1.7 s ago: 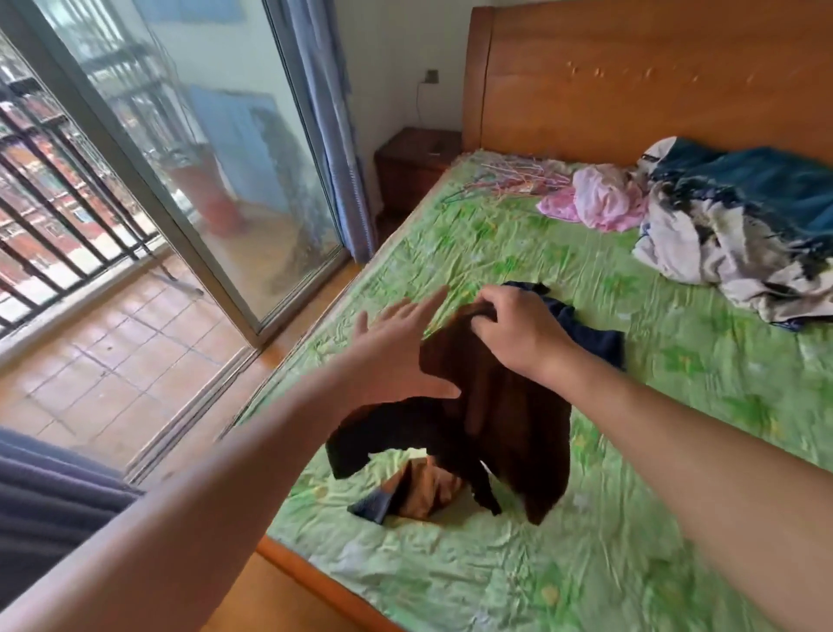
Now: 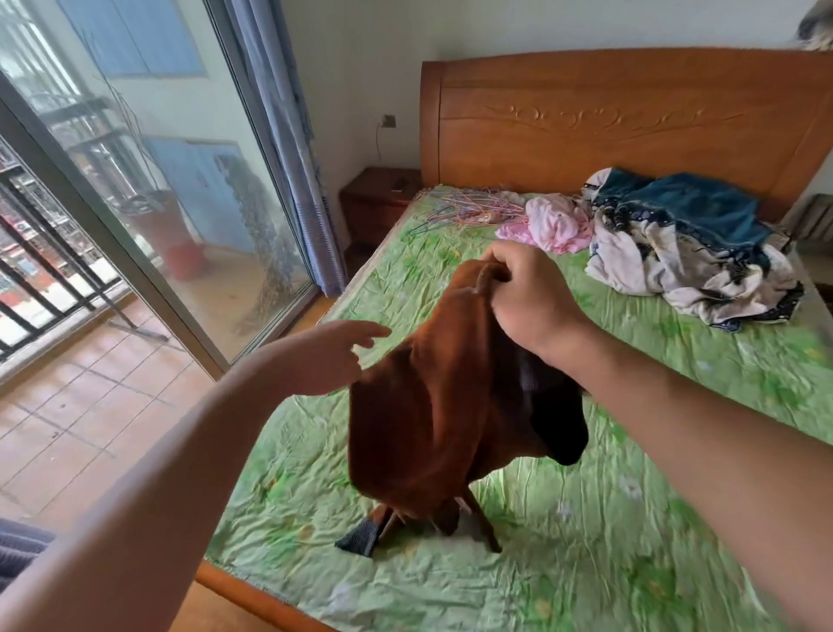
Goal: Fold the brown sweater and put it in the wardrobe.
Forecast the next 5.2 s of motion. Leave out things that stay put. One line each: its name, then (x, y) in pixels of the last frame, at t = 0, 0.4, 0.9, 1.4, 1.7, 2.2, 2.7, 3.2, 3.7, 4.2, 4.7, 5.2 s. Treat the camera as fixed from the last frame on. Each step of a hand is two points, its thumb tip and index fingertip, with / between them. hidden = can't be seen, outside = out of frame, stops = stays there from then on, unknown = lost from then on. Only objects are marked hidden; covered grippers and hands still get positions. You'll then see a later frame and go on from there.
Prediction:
brown sweater with grey trim: (449, 397) (475, 426) (506, 432) outside outside outside (718, 526) (628, 504) (614, 515) (616, 528) (624, 543) (632, 546)
left hand: (365, 372)/(402, 335) (455, 330)/(470, 325) (521, 301)/(560, 289) (504, 411)/(505, 402) (553, 511)/(582, 479) (612, 445)/(591, 440) (563, 407)/(581, 406) (581, 498)/(580, 473) (588, 566)/(578, 514) (536, 604)/(523, 570) (516, 620)/(523, 604) (519, 619)/(517, 591)
right hand: (485, 282)/(484, 289) (502, 366)/(521, 330) (549, 513)/(547, 490) outside outside outside outside (664, 514)/(659, 492) (649, 579)/(661, 534) outside outside outside

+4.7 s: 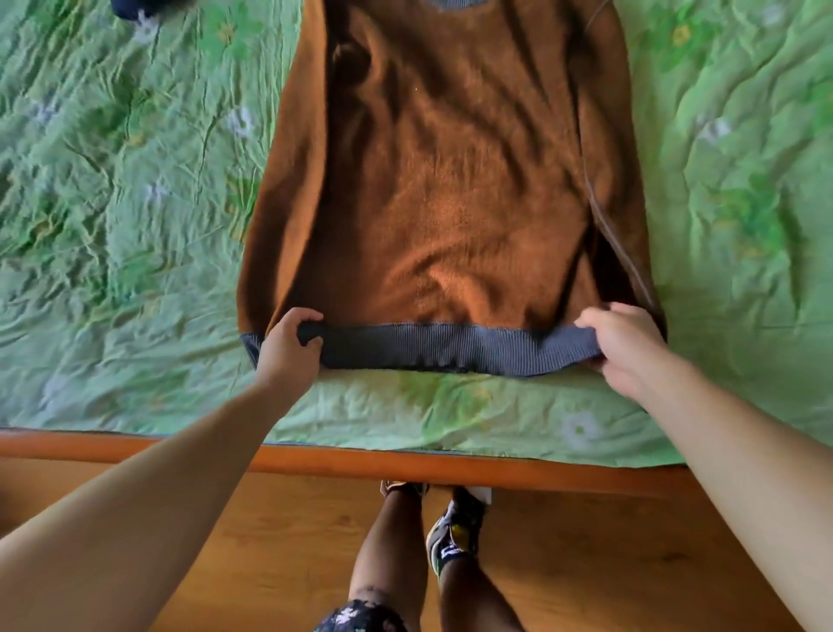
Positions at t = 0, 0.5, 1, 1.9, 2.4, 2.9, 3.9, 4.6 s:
brown sweater with grey trim: (449, 182) (462, 184) (456, 164) (462, 165) (506, 127) (511, 112) (450, 164) (439, 171)
left hand: (314, 339)/(321, 317) (314, 336)/(313, 305) (364, 274)/(361, 232) (571, 225)/(579, 199) (715, 217)/(708, 185) (618, 194)/(646, 219) (523, 257)/(486, 265) (458, 306)/(456, 282)
right hand: (575, 323)/(575, 313) (580, 300)/(599, 314) (531, 267)/(544, 213) (611, 179)/(623, 209) (729, 138)/(690, 165) (608, 119)/(592, 111) (552, 242)/(564, 225) (548, 253)/(547, 238)

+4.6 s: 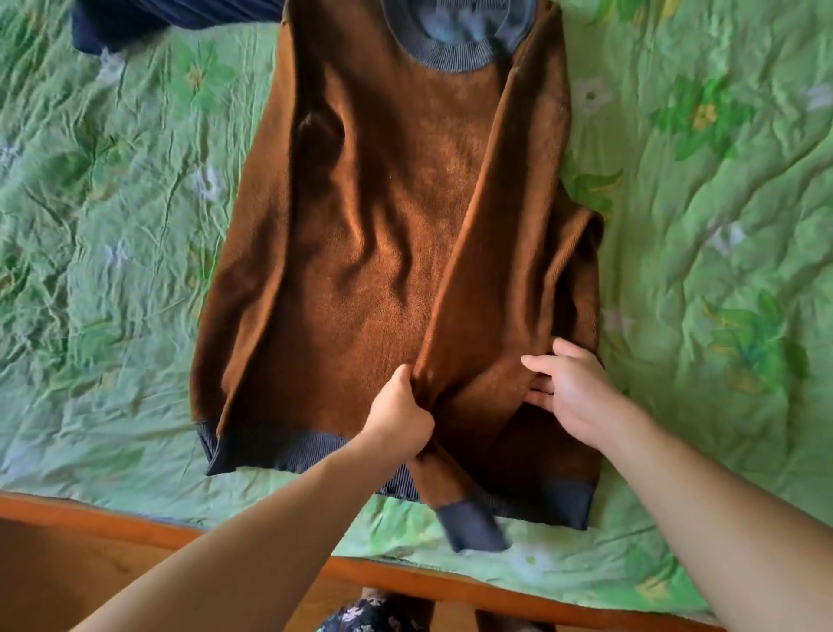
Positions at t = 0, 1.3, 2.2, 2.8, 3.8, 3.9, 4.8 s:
brown sweater with grey trim: (410, 261) (456, 249) (430, 264) (365, 242) (427, 251) (429, 250) (406, 228)
left hand: (414, 419)/(418, 383) (550, 105)/(539, 62) (400, 351)/(394, 342) (208, 357)/(211, 351) (297, 238)/(300, 240) (291, 218)/(294, 222) (248, 183)/(232, 154)
right hand: (520, 361)/(523, 341) (628, 191)/(599, 191) (515, 362)/(515, 348) (233, 320)/(273, 308) (362, 424)/(386, 406) (381, 417)/(409, 417) (322, 50)/outside

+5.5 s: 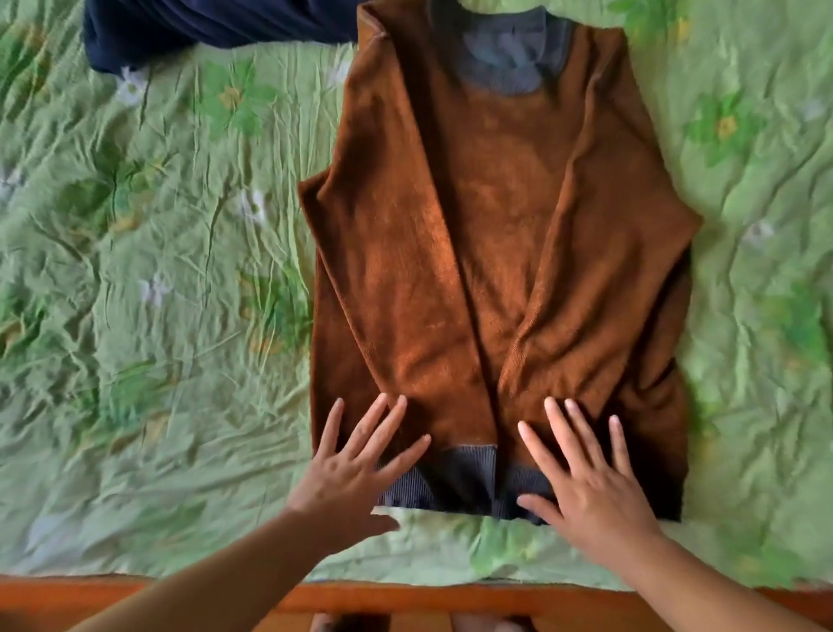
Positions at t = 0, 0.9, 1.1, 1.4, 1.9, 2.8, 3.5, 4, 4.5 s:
brown sweater with grey trim: (501, 267) (521, 238) (535, 203) (515, 178) (513, 269) (514, 312) (518, 242) (504, 240) (483, 260)
left hand: (395, 530)/(417, 431) (420, 388)/(402, 383) (382, 196)/(396, 162) (451, 297)/(470, 229) (438, 401)/(455, 366) (458, 313)/(463, 305) (481, 177)/(491, 118) (416, 279)/(392, 227) (341, 311)/(328, 305)
right hand: (524, 502)/(528, 429) (611, 414)/(602, 413) (654, 184)/(639, 176) (544, 301)/(540, 252) (569, 387)/(548, 366) (544, 289)/(560, 276) (528, 184)/(541, 127) (499, 265)/(499, 208) (361, 210)/(342, 211)

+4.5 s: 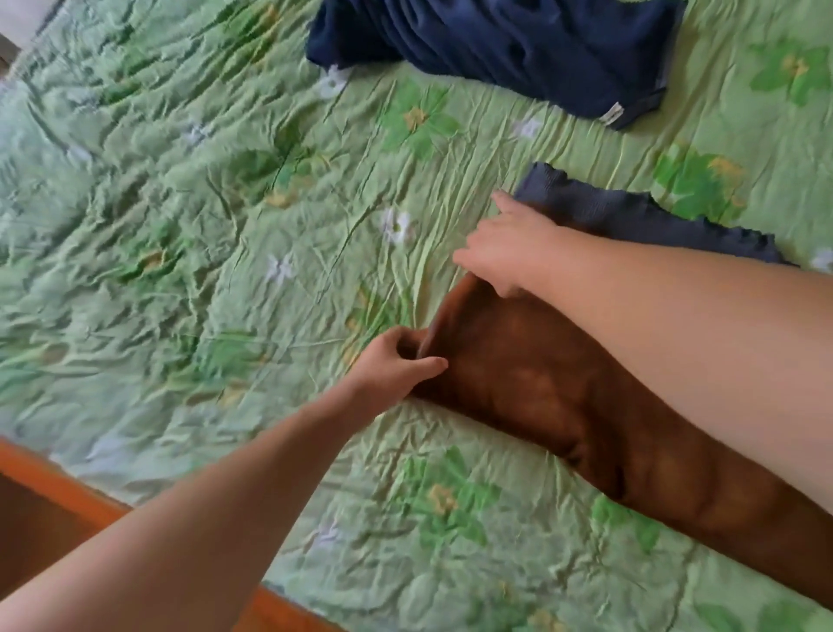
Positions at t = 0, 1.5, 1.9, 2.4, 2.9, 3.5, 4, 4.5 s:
brown sweater with grey trim: (612, 371) (735, 414) (664, 384) (681, 417) (646, 467) hidden hidden hidden
left hand: (442, 361)/(429, 347) (566, 441)/(625, 404) (546, 338)/(532, 325) (564, 426)/(557, 374) (533, 427)/(563, 352) unknown
right hand: (499, 269)/(477, 262) (769, 480)/(816, 463) (764, 331)/(813, 302) (788, 424)/(800, 400) (734, 504)/(768, 490) unknown

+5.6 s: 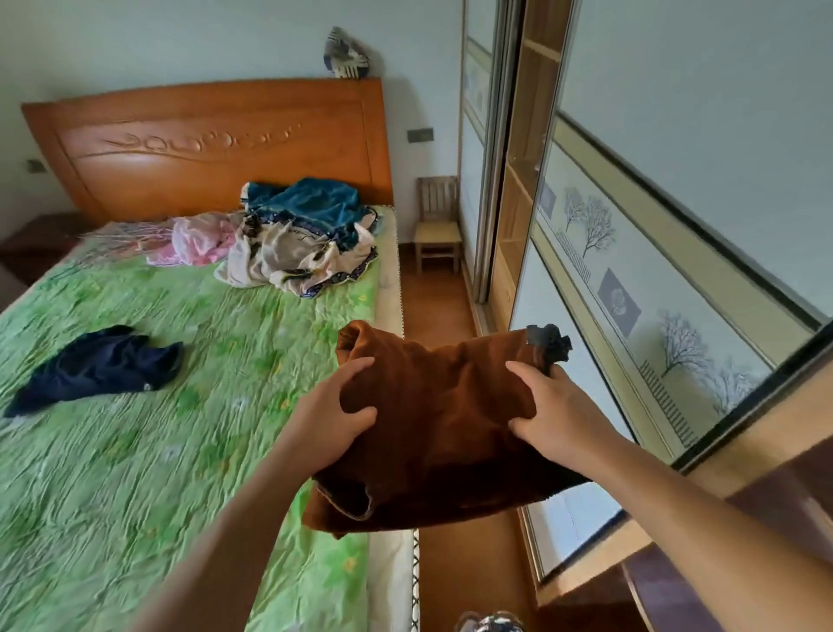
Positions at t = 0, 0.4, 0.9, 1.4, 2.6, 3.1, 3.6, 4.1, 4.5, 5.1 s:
brown sweater with grey trim: (436, 424) (432, 312) (419, 198) (435, 114) outside outside (655, 2) (653, 16) (635, 27) (642, 32)
left hand: (375, 407)/(376, 356) (389, 297)/(390, 263) (385, 182)/(387, 161) (406, 84)/(410, 70) outside outside outside (666, 12)/outside (640, 22)/(654, 20) (643, 24)/(656, 19)
right hand: (507, 414)/(510, 356) (480, 298)/(485, 265) (459, 183)/(464, 161) (476, 79)/(481, 63) outside outside (615, 4)/(642, 1) (646, 14)/(648, 15) (626, 18)/(625, 21) (628, 18)/(655, 22)

